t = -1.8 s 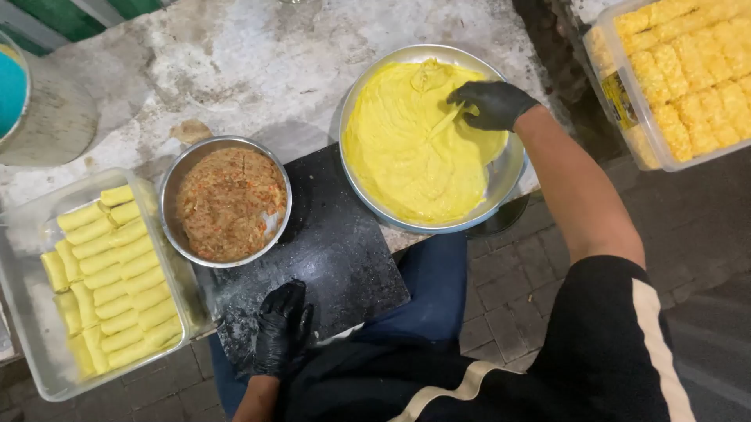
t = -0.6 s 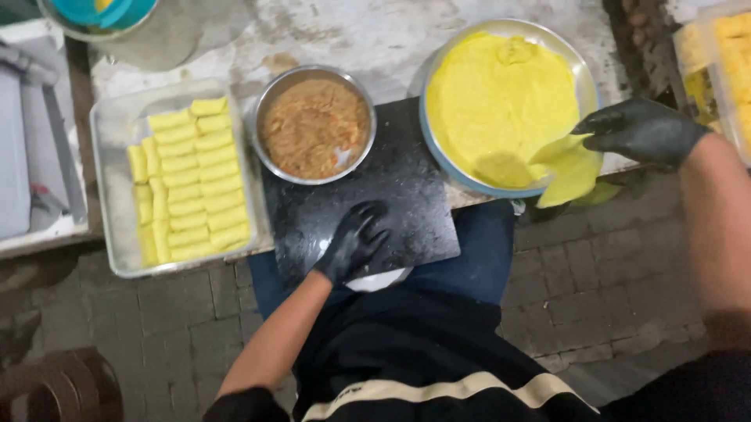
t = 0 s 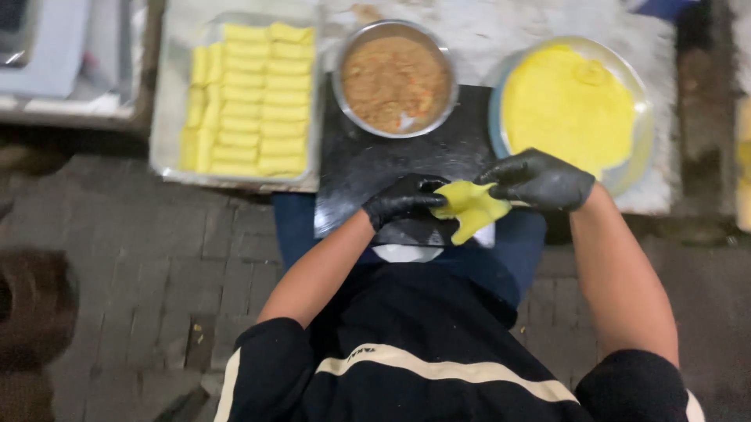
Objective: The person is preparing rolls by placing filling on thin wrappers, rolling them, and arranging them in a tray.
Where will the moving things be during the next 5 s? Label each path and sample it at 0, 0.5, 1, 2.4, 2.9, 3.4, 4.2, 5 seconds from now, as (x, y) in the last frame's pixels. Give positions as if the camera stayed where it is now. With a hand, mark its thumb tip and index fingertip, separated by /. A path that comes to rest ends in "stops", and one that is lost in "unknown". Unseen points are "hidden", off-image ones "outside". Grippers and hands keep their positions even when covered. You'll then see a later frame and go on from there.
thin yellow wrapper: (472, 207) (388, 195) (404, 195) (415, 179) stops
portion of orange-brown filling: hidden hidden hidden hidden (422, 121) (408, 129) (406, 125) (407, 206)
left hand: (453, 206)/(455, 185) (370, 185)/(364, 170) (401, 159)/(397, 150) (397, 229)/(407, 210) (394, 160)/(397, 145) (386, 148)/(391, 141) (381, 145)/(384, 138) (406, 205)/(406, 198)
right hand: (489, 194)/(479, 180) (416, 200)/(418, 185) (441, 186)/(446, 176) (438, 114)/(428, 94) (430, 112)/(424, 98) (412, 135)/(407, 128) (407, 132)/(398, 122) (407, 212)/(405, 193)

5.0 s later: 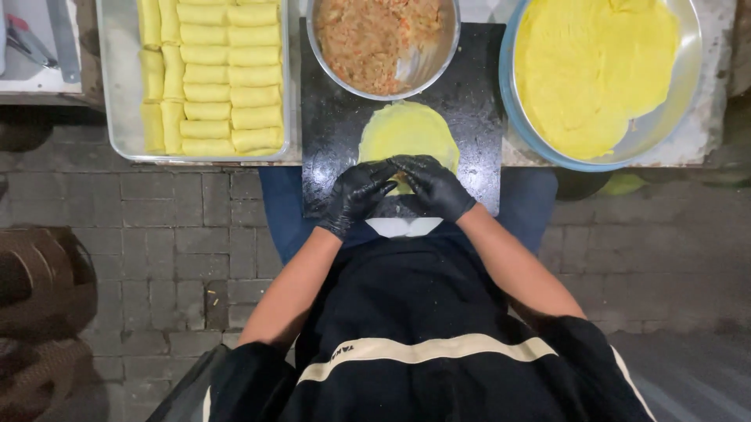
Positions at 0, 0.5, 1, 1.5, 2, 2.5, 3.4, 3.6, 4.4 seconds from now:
left hand: (397, 179)/(396, 172) (408, 181)/(406, 158) (411, 186)/(403, 169) (394, 186)/(398, 160) (412, 181)/(414, 157) (391, 182)/(391, 161) (394, 183)/(385, 185) (387, 196)/(382, 184) (403, 157)/(394, 154)
right hand: (400, 185)/(397, 164) (403, 187)/(411, 166) (418, 183)/(426, 161) (414, 186)/(422, 169) (409, 183)/(416, 160) (431, 172)/(431, 161) (434, 176)/(427, 157) (420, 189)/(422, 165) (416, 160)/(420, 152)

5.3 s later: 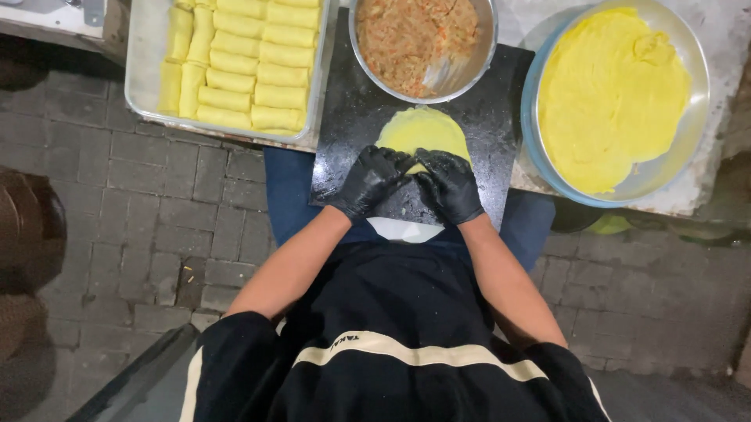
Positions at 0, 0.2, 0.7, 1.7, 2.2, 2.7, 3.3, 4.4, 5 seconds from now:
thin yellow wrapper: (422, 138) (424, 142) (431, 149) (413, 133) (414, 142) (423, 142) (438, 139) (419, 136) (420, 141)
left hand: (415, 177)/(414, 168) (402, 172)/(401, 155) (368, 185)/(371, 168) (413, 178)/(416, 165) (382, 177)/(382, 156) (375, 169)/(362, 159) (400, 175)/(417, 160) (407, 192)/(410, 179) (402, 187)/(403, 158)
right hand: (416, 172)/(416, 155) (432, 178)/(434, 162) (472, 193)/(480, 181) (408, 172)/(409, 164) (415, 181)/(418, 174) (424, 174)/(428, 172) (420, 180)/(422, 171) (411, 180)/(411, 152) (415, 189)/(432, 135)

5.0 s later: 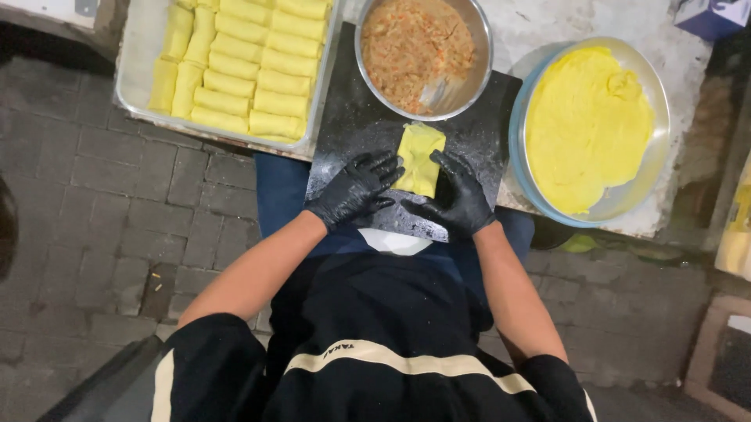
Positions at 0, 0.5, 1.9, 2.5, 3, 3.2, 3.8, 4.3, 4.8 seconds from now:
thin yellow wrapper: (419, 159) (415, 154) (421, 156) (421, 158) (420, 156) (421, 155) (425, 148) stops
left hand: (397, 203)/(399, 174) (402, 211)/(406, 194) (402, 192)/(401, 178) (409, 161)/(407, 138) (408, 185)/(415, 165) (410, 173)/(415, 157) (420, 157)/(417, 140) (420, 141)/(410, 132) (407, 165)/(415, 149)
right hand: (411, 205)/(431, 155) (399, 185)/(400, 138) (413, 186)/(417, 173) (434, 189)/(457, 171) (424, 185)/(432, 171) (424, 170)/(429, 160) (425, 172)/(432, 163) (435, 146)/(439, 141) (434, 160)/(436, 154)

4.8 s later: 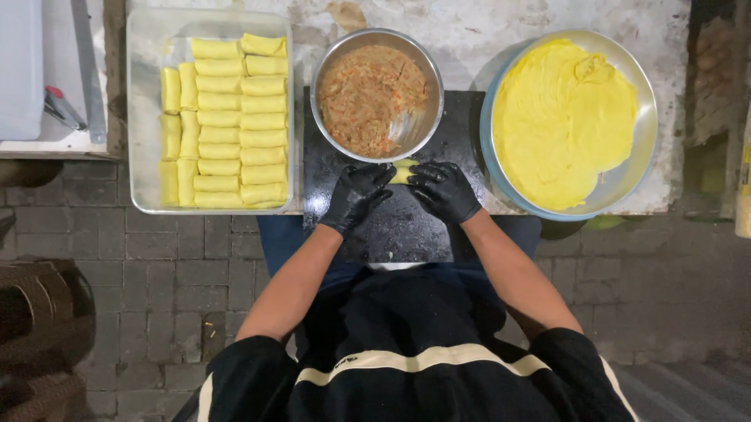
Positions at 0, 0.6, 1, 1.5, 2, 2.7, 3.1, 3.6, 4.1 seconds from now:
thin yellow wrapper: (402, 171) (403, 168) (400, 171) (401, 172) (407, 183) (411, 196) (377, 212) (239, 74) (265, 56)
left hand: (392, 191)/(395, 175) (385, 171)/(383, 162) (392, 177)/(379, 160) (391, 179)/(382, 156) (390, 191)/(384, 182) (408, 197)/(399, 191) (387, 220)/(388, 207) (258, 82)/(237, 63) (267, 74)/(275, 50)
right hand: (407, 188)/(407, 182) (414, 168)/(417, 157) (402, 181)/(412, 169) (395, 181)/(401, 165) (415, 186)/(420, 170) (402, 210)/(411, 173) (414, 186)/(410, 174) (412, 188)/(409, 167) (411, 183)/(407, 165)

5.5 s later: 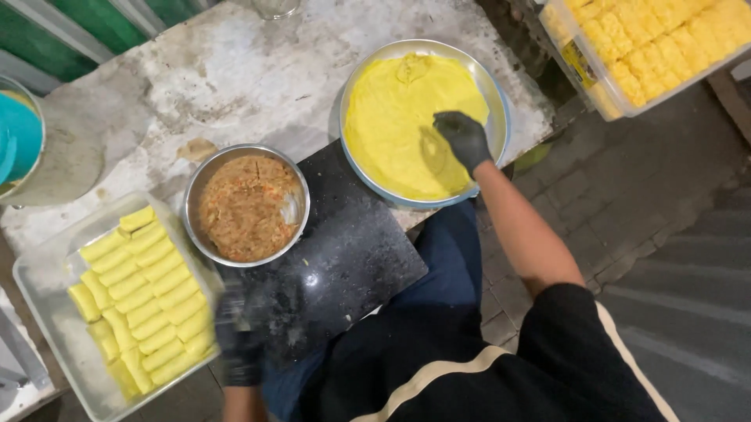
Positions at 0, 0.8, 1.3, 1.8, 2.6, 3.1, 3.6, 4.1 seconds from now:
crumpled yellow wrapper scrap: (411, 69) (421, 50) (385, 90) (363, 108) stops
thin yellow wrapper: (417, 131) (417, 131) (417, 131) (417, 131) (424, 119) (428, 118) (461, 130) (406, 236)
left hand: (251, 300)/(250, 286) (332, 277)/(323, 253) (333, 280)/(321, 254) (332, 281)/(321, 256) (334, 282)/(322, 256) (334, 282)/(324, 256) (333, 284)/(323, 259) (355, 272)/(341, 234)
right hand: (436, 127)/(436, 119) (426, 49)/(423, 44) (394, 83)/(382, 70) (437, 74)/(433, 62) (440, 74)/(443, 79) (439, 91)/(438, 85) (471, 111)/(465, 108) (416, 221)/(398, 210)

